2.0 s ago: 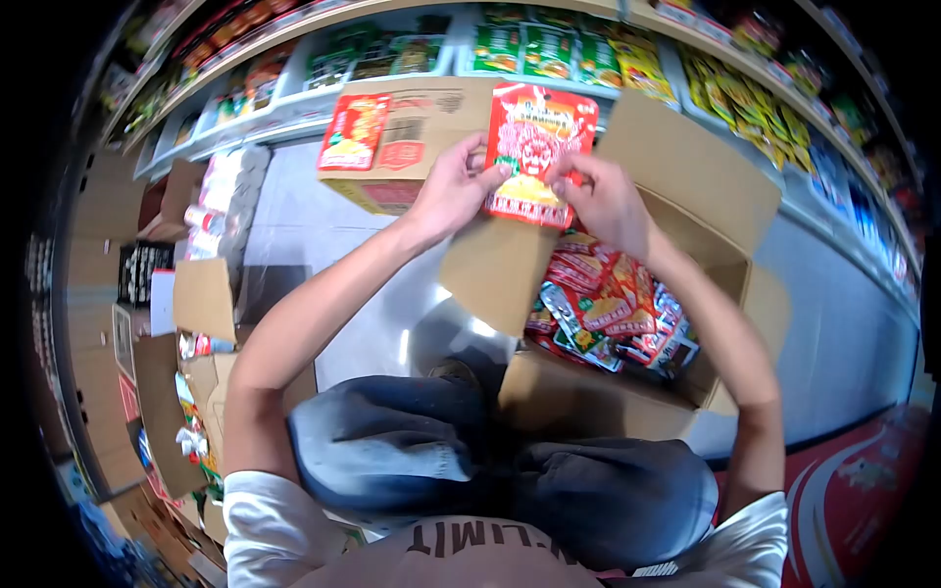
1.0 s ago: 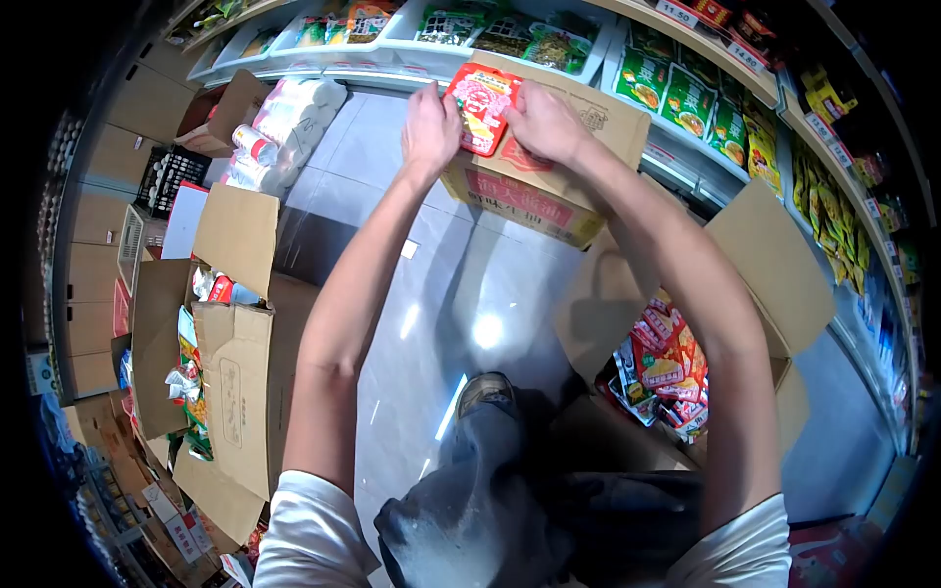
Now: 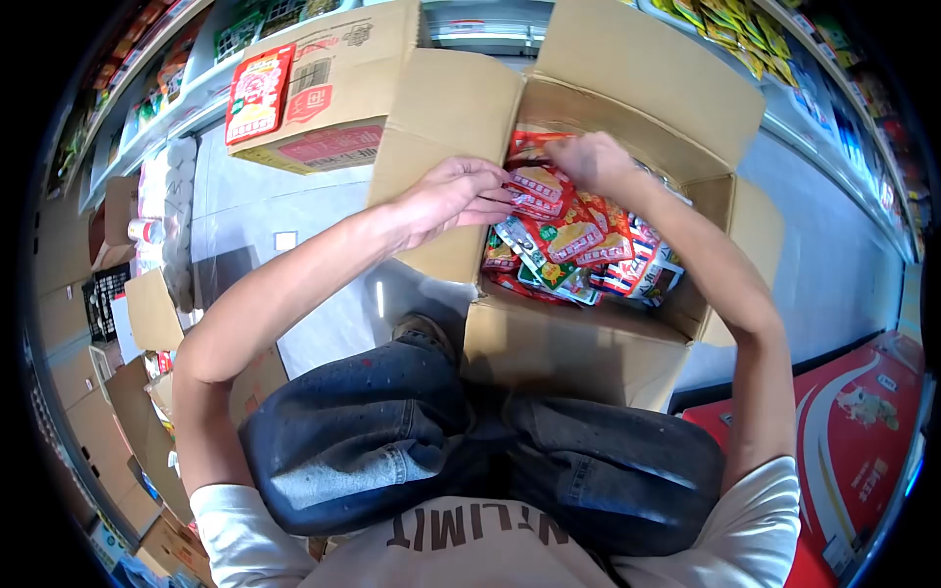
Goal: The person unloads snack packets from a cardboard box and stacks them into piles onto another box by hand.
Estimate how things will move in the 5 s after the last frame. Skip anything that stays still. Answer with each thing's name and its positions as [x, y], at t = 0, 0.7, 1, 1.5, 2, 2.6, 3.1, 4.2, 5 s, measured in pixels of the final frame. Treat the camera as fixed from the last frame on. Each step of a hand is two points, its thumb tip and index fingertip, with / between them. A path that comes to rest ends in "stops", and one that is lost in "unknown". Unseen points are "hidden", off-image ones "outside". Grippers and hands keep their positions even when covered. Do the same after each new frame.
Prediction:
red and yellow snack packet: [538, 148] [377, 61] [282, 87] [252, 81] [252, 94] [252, 94] [252, 94] hidden hidden
red snack packet with pink print: hidden hidden hidden hidden [520, 133] [541, 152] [471, 120] [253, 80] [250, 94]
red and yellow snack packet: hidden hidden hidden hidden hidden [546, 200] hidden hidden [552, 174]
left hand: [499, 173]/[508, 181] [365, 91]/[375, 55] [274, 101]/[260, 91] [254, 112]/[254, 82] [344, 55]/[349, 22] [516, 221]/[527, 206] [456, 82]/[468, 81] [244, 98]/[235, 82] [503, 199]/[518, 190]
right hand: [571, 168]/[562, 156] [452, 153]/[445, 139] [314, 114]/[312, 106] [252, 130]/[260, 118] [427, 38]/[441, 67] [552, 185]/[551, 170] [518, 188]/[482, 159] [279, 134]/[255, 115] [542, 213]/[546, 168]

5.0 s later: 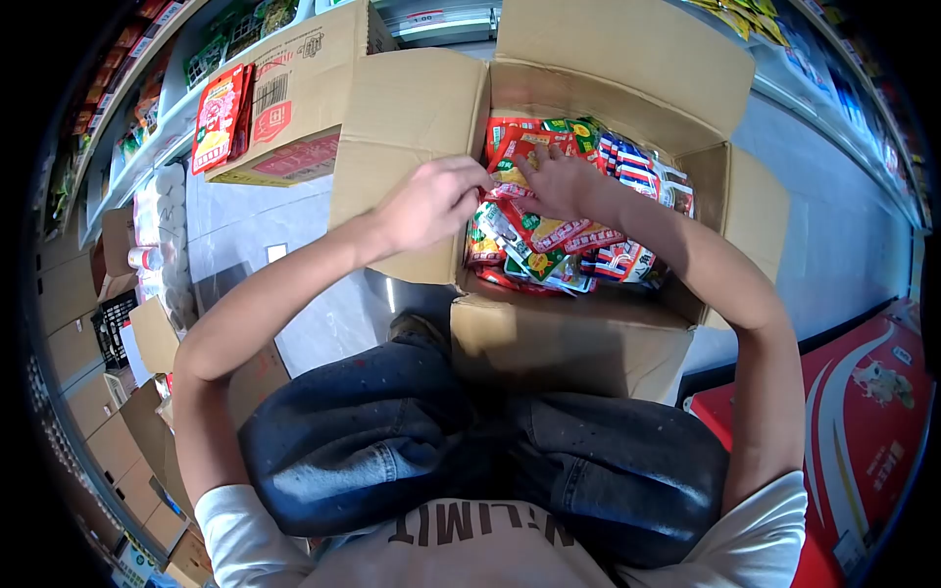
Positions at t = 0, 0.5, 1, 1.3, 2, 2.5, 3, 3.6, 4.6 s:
red and yellow snack packet: [526, 159] [524, 165] [467, 171] [364, 123] [217, 108] [210, 122] [210, 122] [210, 122] hidden
red and yellow snack packet: [509, 129] [509, 129] [509, 129] [509, 129] [509, 129] [509, 129] [518, 136] [431, 109] [211, 116]
left hand: [469, 192]/[485, 181] [459, 183]/[475, 179] [454, 132]/[472, 149] [352, 108]/[361, 85] [206, 112]/[192, 109] [254, 72]/[245, 46] [491, 153]/[487, 180] [394, 114]/[406, 95] [192, 122]/[184, 120]
right hand: [522, 200]/[523, 152] [550, 190]/[544, 179] [499, 232]/[492, 222] [413, 197]/[399, 189] [224, 164]/[214, 149] [351, 3]/[359, 6] [544, 170]/[535, 153] [450, 167]/[431, 136] [221, 155]/[211, 142]

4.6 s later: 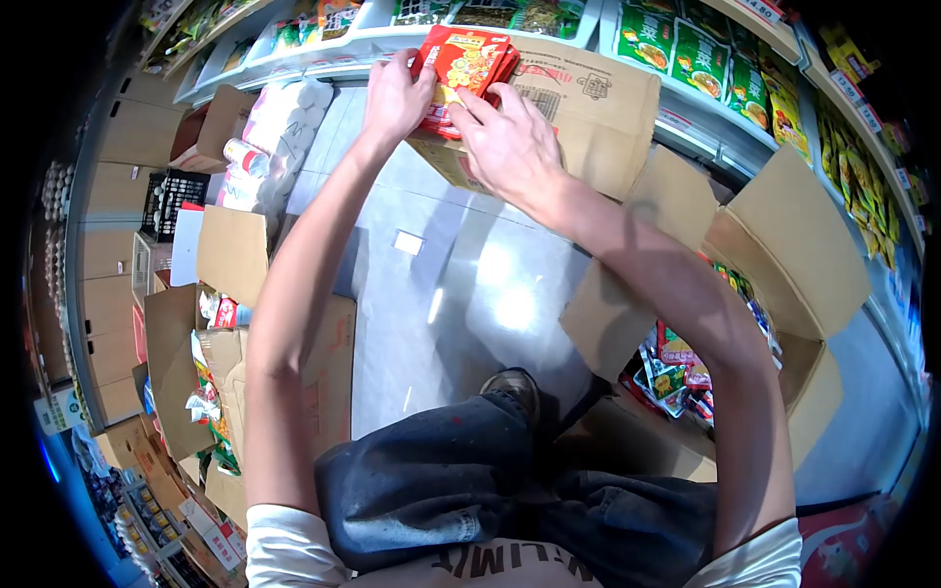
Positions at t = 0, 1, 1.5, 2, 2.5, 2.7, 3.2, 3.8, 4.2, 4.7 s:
red and yellow snack packet: hidden [689, 316] [758, 269] [638, 158] [448, 70] stops
red and yellow snack packet: hidden hidden [705, 323] [705, 323] [705, 323] [705, 323] [705, 323] [703, 312] [743, 300] [655, 197]
left hand: [432, 65]/[414, 54] [691, 341]/[672, 330] [736, 274]/[736, 259] [600, 165]/[603, 149] [403, 67]/[401, 64] [407, 76]/[400, 65] [619, 145]/[648, 107] [702, 312]/[729, 302] [728, 251]/[708, 286] [629, 164]/[613, 118]
right hand: [469, 134]/[462, 109] [675, 337]/[706, 294] [758, 303]/[769, 274] [643, 213]/[639, 191] [450, 77]/[461, 64] [464, 90]/[469, 80] [723, 164]/[719, 156] [700, 339]/[707, 303] [747, 308]/[762, 306] [661, 281]/[654, 242]

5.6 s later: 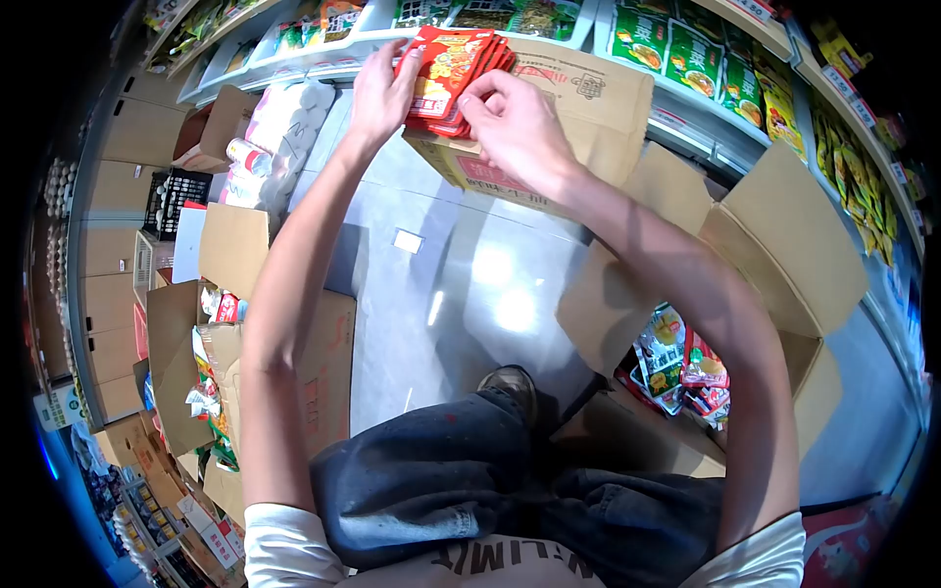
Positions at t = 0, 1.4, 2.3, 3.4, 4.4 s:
red and yellow snack packet: [444, 73] [546, 113] hidden hidden hidden
red and yellow snack packet: [704, 363] [709, 275] [430, 53] [441, 72] [433, 70]
left hand: [417, 52]/[404, 40] [722, 265]/[721, 254] [400, 48]/[396, 62] [399, 59]/[398, 57] [691, 261]/[713, 234]
right hand: [466, 104]/[471, 103] [703, 350]/[706, 323] [437, 89]/[437, 86] [448, 136]/[483, 93] [700, 286]/[699, 282]

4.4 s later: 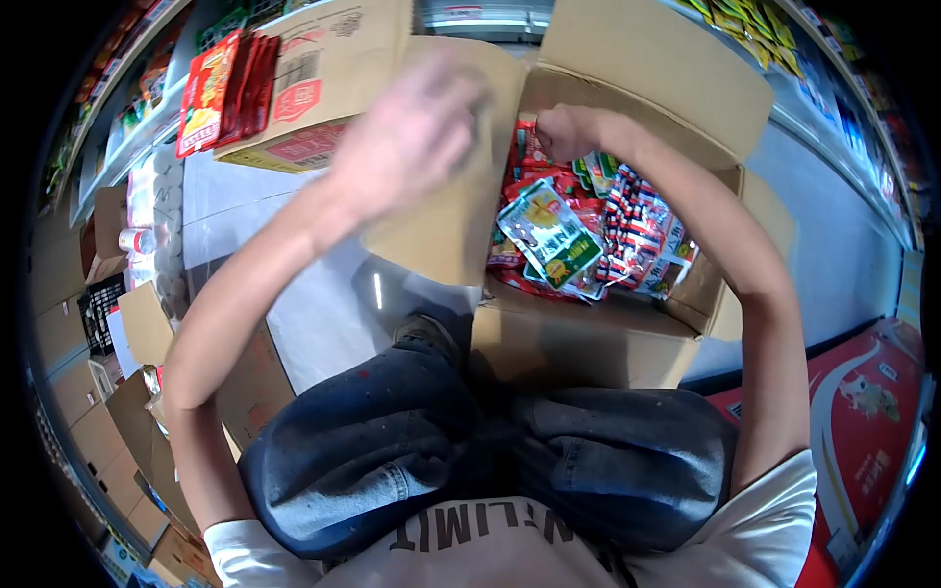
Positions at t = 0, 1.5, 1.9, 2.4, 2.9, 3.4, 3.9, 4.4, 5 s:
red and yellow snack packet: hidden [578, 193] [584, 198] [544, 108] [430, 82] [311, 71] [309, 72] [300, 71] [300, 71]
red and yellow snack packet: hidden hidden hidden hidden hidden hidden hidden [551, 151] [583, 120]
green and silver snack packet: [550, 232] [551, 282] [545, 253] stops
left hand: [461, 122]/[480, 83] [541, 289]/[550, 273] [566, 210]/[554, 195] [519, 139]/[519, 112] [382, 132]/[374, 116] [307, 139]/[284, 94] [323, 135]/[297, 90] [515, 194]/[538, 171] [589, 211]/[567, 115]
right hand: [552, 154]/[552, 150] [583, 154]/[575, 160] [583, 148]/[580, 155] [611, 99]/[596, 69] [449, 11]/[438, 13] [308, 51]/[311, 49] [334, 18]/[362, 16] [554, 156]/[564, 127] [606, 67]/[573, 60]

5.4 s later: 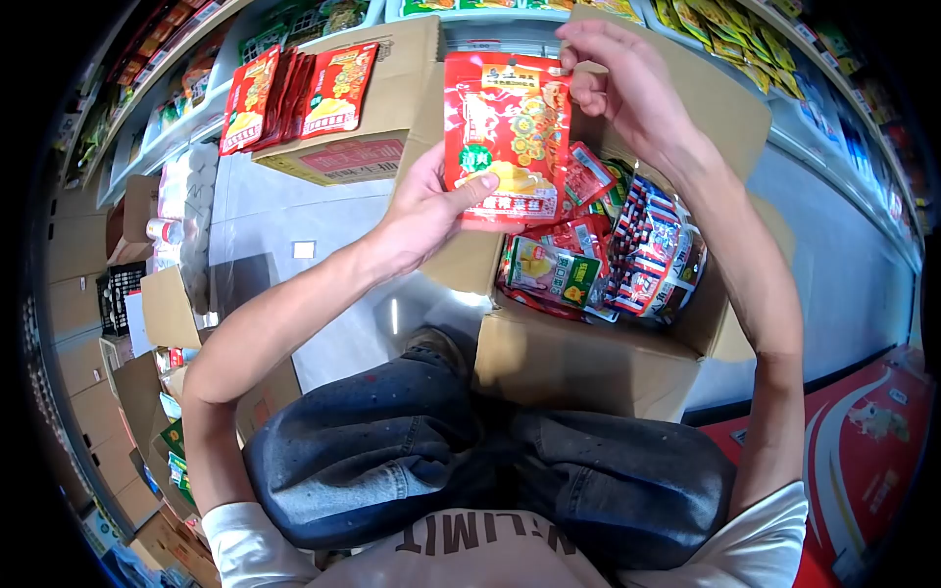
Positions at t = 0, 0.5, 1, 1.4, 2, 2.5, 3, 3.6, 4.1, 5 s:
red and yellow snack packet: [506, 141] [403, 98] [337, 92] [333, 89] [332, 87] [332, 87] [332, 87] [332, 87] hidden hidden
red and yellow snack packet: [576, 238] [576, 238] [576, 238] [576, 238] [576, 238] [547, 233] [524, 164] [406, 89] [319, 87] [351, 75]
red snack packet with white label: [585, 176] [585, 176] [585, 176] [585, 176] [585, 176] [585, 176] [585, 176] [585, 176] [585, 176] [559, 189]
left hand: [496, 173]/[501, 140] [370, 131]/[332, 94] [347, 148]/[327, 102] [364, 140]/[343, 102] [479, 150]/[480, 100] [521, 229]/[542, 208] [528, 176]/[542, 172] [400, 116]/[370, 70] [353, 141]/[330, 101] [548, 238]/[556, 229]
right hand: [565, 39]/[551, 37] [416, 60]/[434, 34] [342, 62]/[356, 44] [420, 16]/[431, 14] [569, 244]/[560, 210] [570, 263]/[572, 243] [536, 261]/[527, 239] [437, 93]/[427, 52] [342, 68]/[350, 52] [570, 203]/[585, 151]

